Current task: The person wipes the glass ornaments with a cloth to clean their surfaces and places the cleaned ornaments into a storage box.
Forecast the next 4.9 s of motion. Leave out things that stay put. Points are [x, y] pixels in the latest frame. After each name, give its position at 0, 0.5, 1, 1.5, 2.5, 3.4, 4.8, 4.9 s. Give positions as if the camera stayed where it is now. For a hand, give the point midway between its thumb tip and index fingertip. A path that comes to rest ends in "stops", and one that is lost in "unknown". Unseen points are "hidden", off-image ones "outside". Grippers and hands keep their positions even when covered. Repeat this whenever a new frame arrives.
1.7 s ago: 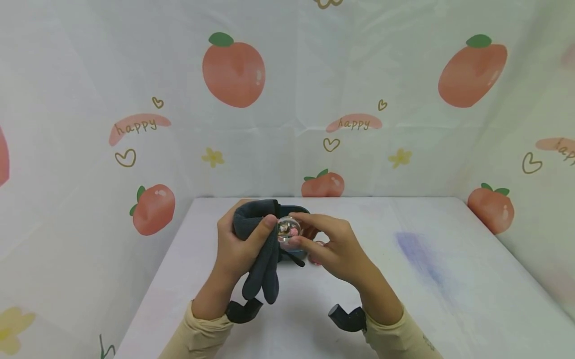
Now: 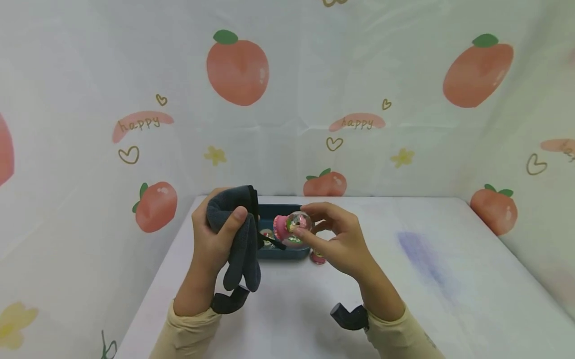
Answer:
dark gray folded cloth: [239, 228] [209, 224] [191, 223] [189, 223] [194, 223] [203, 224] [219, 225] [219, 225]
small snow globe with pink base: [294, 227] [259, 230] [233, 232] [234, 233] [236, 233] [238, 241] stops
left hand: [240, 202] [211, 197] [191, 194] [190, 193] [196, 193] [206, 196] [221, 198] [222, 198]
right hand: [295, 225] [262, 230] [236, 230] [233, 231] [233, 230] [298, 225] [317, 253] [317, 254]

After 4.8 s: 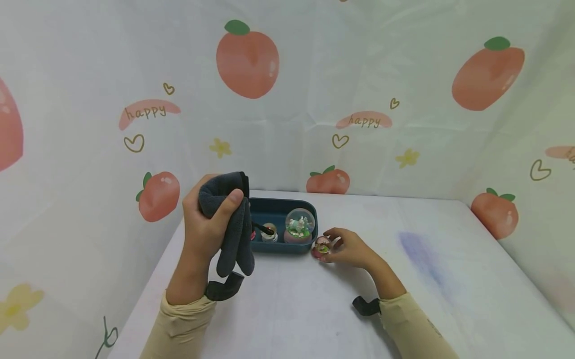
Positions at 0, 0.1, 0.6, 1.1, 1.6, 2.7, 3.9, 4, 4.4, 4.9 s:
dark gray folded cloth: [231, 216] [231, 216] [234, 216] [236, 218] [236, 218] [255, 226] [267, 231] stops
small snow globe with pink base: [322, 247] [322, 247] [322, 247] [323, 247] [327, 252] [305, 220] [295, 218] [294, 218] [298, 215] [299, 219]
left hand: [234, 189] [235, 189] [237, 191] [240, 192] [240, 192] [263, 200] [276, 202] stops
right hand: [321, 250] [320, 250] [321, 255] [320, 254] [326, 259] [306, 225] [292, 226] [292, 225] [294, 220] [294, 226]

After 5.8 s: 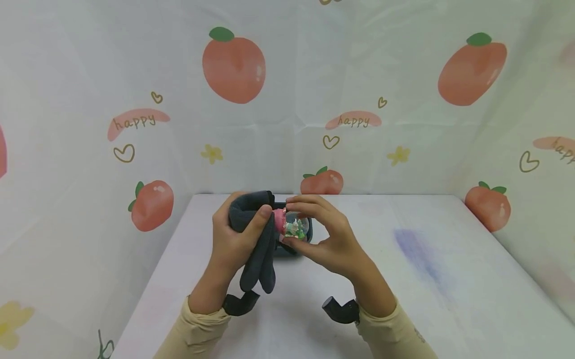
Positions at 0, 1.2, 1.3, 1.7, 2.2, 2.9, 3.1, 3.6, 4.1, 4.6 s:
small snow globe with pink base: [278, 220] [280, 225] [280, 225] [285, 226] [308, 216] [296, 226] [293, 226] [288, 226] stops
right hand: [284, 227] [284, 231] [284, 231] [284, 232] [305, 207] [287, 233] [284, 234] [284, 231] [285, 226] [284, 226]

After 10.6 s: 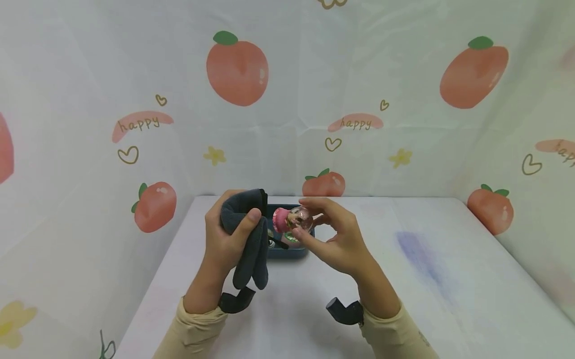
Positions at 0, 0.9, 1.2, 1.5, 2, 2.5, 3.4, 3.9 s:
dark gray folded cloth: [249, 231] [223, 224] [218, 225] [216, 225] [214, 226] [215, 225] [218, 224] [229, 227]
small snow globe with pink base: [293, 220] [256, 214] [244, 209] [243, 211] [243, 214] [245, 216] [247, 214] [252, 223]
left hand: [253, 206] [222, 198] [218, 199] [215, 198] [215, 198] [217, 197] [221, 196] [234, 199]
right hand: [295, 220] [252, 209] [243, 209] [243, 213] [243, 215] [244, 217] [248, 215] [258, 201]

